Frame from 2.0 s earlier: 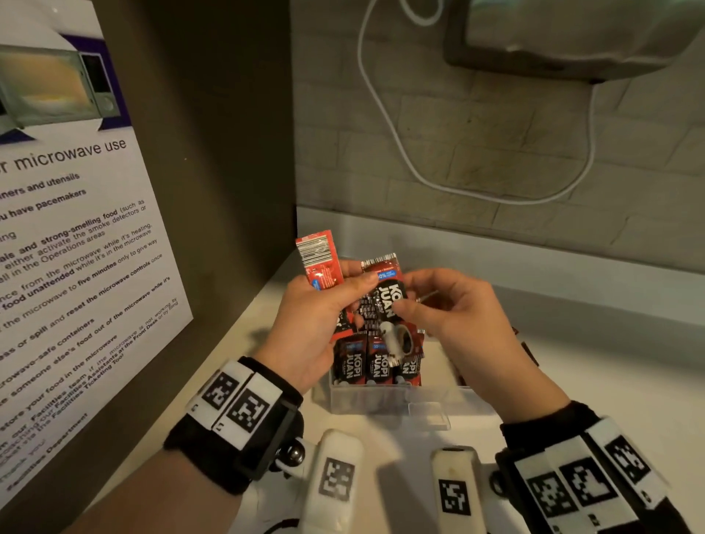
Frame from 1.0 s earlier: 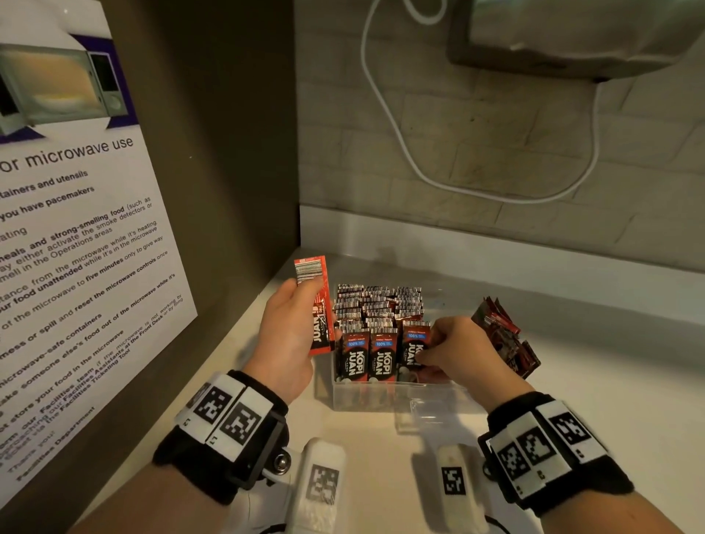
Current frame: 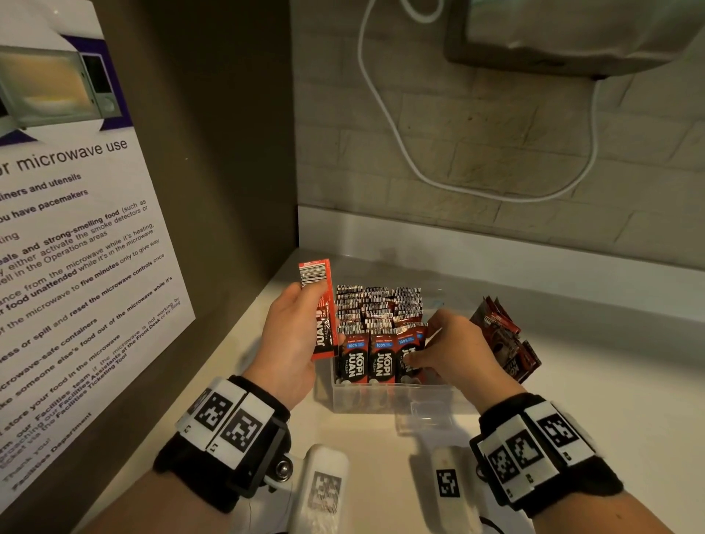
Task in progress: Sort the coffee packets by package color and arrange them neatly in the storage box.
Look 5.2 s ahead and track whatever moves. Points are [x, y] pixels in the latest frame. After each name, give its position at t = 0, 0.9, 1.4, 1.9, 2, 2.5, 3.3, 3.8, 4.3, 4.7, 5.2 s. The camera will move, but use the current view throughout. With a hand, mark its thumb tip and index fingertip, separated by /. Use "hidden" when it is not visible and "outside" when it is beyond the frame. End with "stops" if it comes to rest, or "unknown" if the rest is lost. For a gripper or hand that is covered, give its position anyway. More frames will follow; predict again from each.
red and black Kopi Juan coffee packet: [319, 309] [398, 311] [451, 317] [416, 359] [416, 359] [416, 353] stops
bunch of red coffee packets: [501, 330] [501, 330] [501, 330] [501, 330] [501, 330] [501, 330] [501, 330] [483, 344] [481, 346] [484, 349] [483, 334]
left hand: [326, 277]/[335, 285] [373, 312]/[409, 316] [356, 308]/[335, 262] [367, 373]/[348, 324] [368, 376]/[345, 320] [368, 376]/[367, 330] [368, 375]/[364, 329] [357, 334]/[320, 293] [369, 346]/[354, 314] [360, 321]/[326, 271] [516, 299]/[492, 324]
right hand: [405, 361]/[422, 337] [400, 289]/[409, 258] [440, 306]/[449, 301] [420, 361]/[429, 354] [414, 363]/[429, 351] [396, 374]/[406, 362] [402, 376]/[412, 363] [450, 318]/[479, 283] [466, 324]/[464, 306] [485, 324]/[471, 324] [486, 323]/[474, 327]

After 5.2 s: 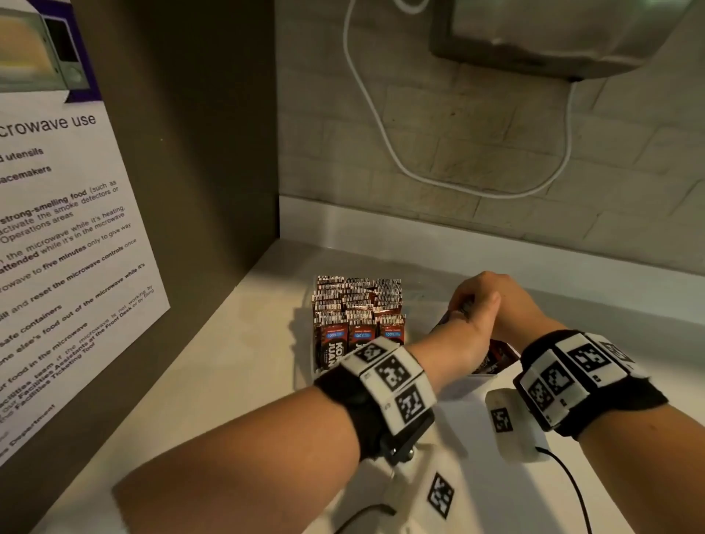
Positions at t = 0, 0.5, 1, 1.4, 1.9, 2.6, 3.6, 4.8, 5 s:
bunch of red coffee packets: [460, 325] [480, 295] [475, 303] [493, 278] [499, 253] [401, 327] [369, 298] [352, 264] [370, 273]
red and black Kopi Juan coffee packet: hidden hidden hidden hidden hidden hidden hidden [398, 296] [414, 293]
left hand: [493, 290]/[469, 315] [473, 300]/[466, 310] [493, 364]/[465, 328] [506, 385]/[473, 348] [489, 352]/[462, 303] [430, 320]/[447, 319] [389, 287]/[405, 285] [394, 291]/[374, 264] [412, 315]/[391, 278]
right hand: [464, 314]/[453, 318] [490, 279]/[477, 273] [487, 289]/[473, 282] [511, 261]/[496, 252] [513, 238]/[510, 224] [406, 302]/[405, 276] [348, 366]/[373, 255] [398, 256]/[394, 239] [418, 261]/[421, 259]

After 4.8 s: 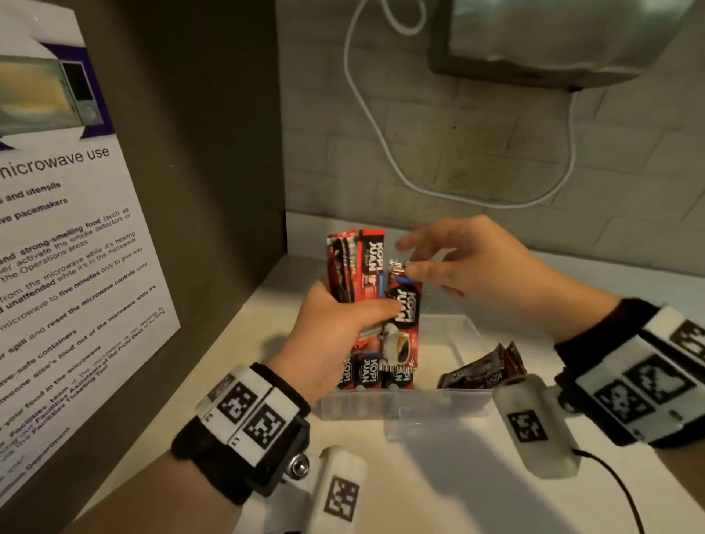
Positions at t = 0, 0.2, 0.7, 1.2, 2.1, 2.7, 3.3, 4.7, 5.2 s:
bunch of red coffee packets: [357, 281] [375, 289] [358, 311] [349, 305] [360, 308] [300, 270] [316, 289] [325, 301] [332, 292]
red and black Kopi Juan coffee packet: [402, 315] [418, 311] [457, 283] [450, 319] [453, 329] [453, 329] [453, 329] hidden hidden
red and black Kopi Juan coffee packet: hidden hidden [371, 309] [365, 300] [399, 313] [379, 300] [423, 237] [453, 325] [453, 325]
red and black Kopi Juan coffee packet: hidden hidden hidden hidden hidden hidden hidden [341, 299] [381, 280]
left hand: [400, 306]/[380, 280] [418, 330]/[396, 293] [384, 298]/[383, 300] [372, 291]/[389, 303] [403, 312]/[393, 301] [349, 274]/[329, 262] [358, 290]/[342, 277] [349, 292]/[355, 290] [366, 278]/[375, 283]
right hand: [402, 272]/[398, 255] [422, 276]/[426, 274] [475, 253]/[466, 255] [464, 294]/[456, 300] [412, 289]/[405, 282] [426, 315]/[396, 300] [452, 248]/[442, 239] [457, 252]/[461, 253] [395, 258]/[402, 246]

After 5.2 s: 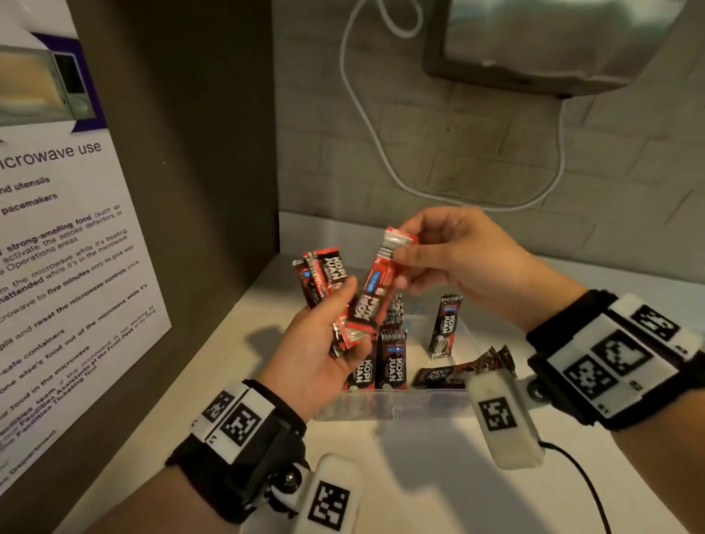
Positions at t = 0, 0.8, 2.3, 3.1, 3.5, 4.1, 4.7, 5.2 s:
bunch of red coffee packets: [327, 293] [306, 285] [345, 297] [336, 298] [339, 301] [334, 305] [313, 293] [317, 295]
red and black Kopi Juan coffee packet: [377, 282] [391, 272] [460, 270] [447, 329] [450, 330] [450, 330] [450, 330] hidden
red and black Kopi Juan coffee packet: hidden hidden [355, 291] [346, 294] [351, 303] [381, 304] [418, 249] [454, 331]
left hand: [361, 280]/[370, 284] [355, 290]/[333, 273] [399, 320]/[377, 293] [384, 316]/[363, 293] [362, 302]/[363, 292] [369, 290]/[374, 295] [365, 297]/[346, 287] [364, 296]/[348, 294]
right hand: [391, 259]/[398, 248] [423, 252]/[419, 250] [467, 237]/[462, 237] [452, 306]/[451, 307] [456, 270]/[453, 266] [411, 271]/[408, 260] [444, 235]/[441, 223] [460, 307]/[459, 305]

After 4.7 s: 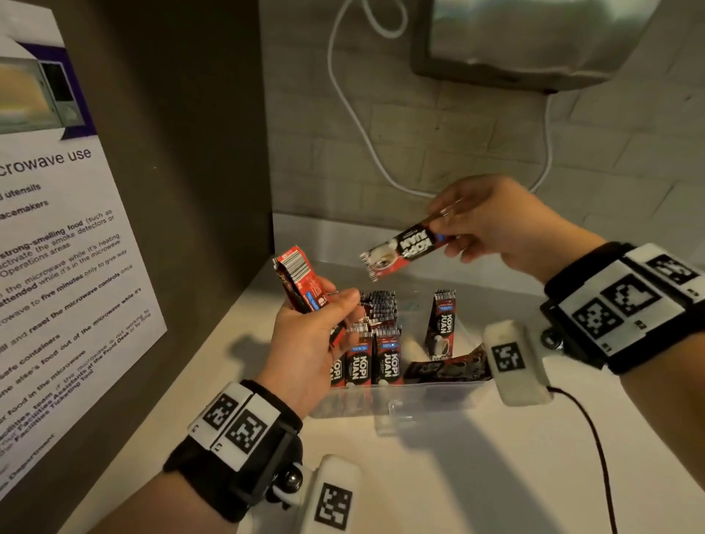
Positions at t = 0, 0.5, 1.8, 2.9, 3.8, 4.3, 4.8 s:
bunch of red coffee packets: [306, 292] [310, 294] [336, 303] [272, 277] [306, 289] [312, 294] [312, 295]
red and black Kopi Juan coffee packet: [408, 246] [448, 325] [440, 328] [440, 328] [440, 328] hidden hidden
red and black Kopi Juan coffee packet: hidden hidden [349, 306] [355, 274] [440, 282] [444, 324] [443, 325]
left hand: [358, 295]/[338, 286] [357, 293]/[341, 292] [356, 297]/[364, 290] [324, 265]/[308, 262] [353, 283]/[338, 282] [357, 286]/[343, 286] [358, 290]/[349, 290]
right hand: [434, 231]/[431, 219] [453, 302]/[453, 301] [433, 260]/[447, 257] [403, 309]/[384, 284] [465, 255]/[457, 253] [457, 312]/[457, 308] [454, 317]/[459, 311]

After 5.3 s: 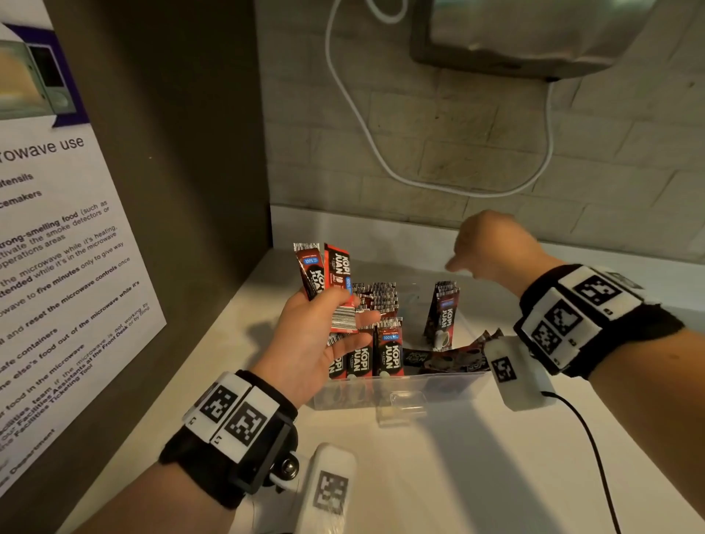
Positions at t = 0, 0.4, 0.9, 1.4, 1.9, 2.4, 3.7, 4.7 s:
bunch of red coffee packets: [321, 285] [343, 282] [299, 274] [299, 281] [302, 282] [310, 285] [350, 294] [338, 291]
red and black Kopi Juan coffee packet: [342, 287] [375, 288] [391, 269] [452, 297] [444, 317] [447, 318] [448, 318] hidden
red and black Kopi Juan coffee packet: hidden hidden [300, 274] [299, 280] [302, 281] [311, 284] [404, 277] [449, 319]
left hand: [354, 285]/[357, 279] [376, 276]/[381, 281] [361, 284]/[335, 272] [350, 281]/[332, 284] [351, 285]/[335, 286] [357, 282]/[348, 287] [393, 315]/[382, 305] [353, 292]/[358, 287]
right hand: [450, 266]/[468, 263] [389, 266]/[380, 255] [406, 235]/[399, 231] [463, 275]/[460, 271] [460, 299]/[457, 300] [463, 301]/[461, 299] [418, 246]/[423, 247] [466, 296]/[460, 301]

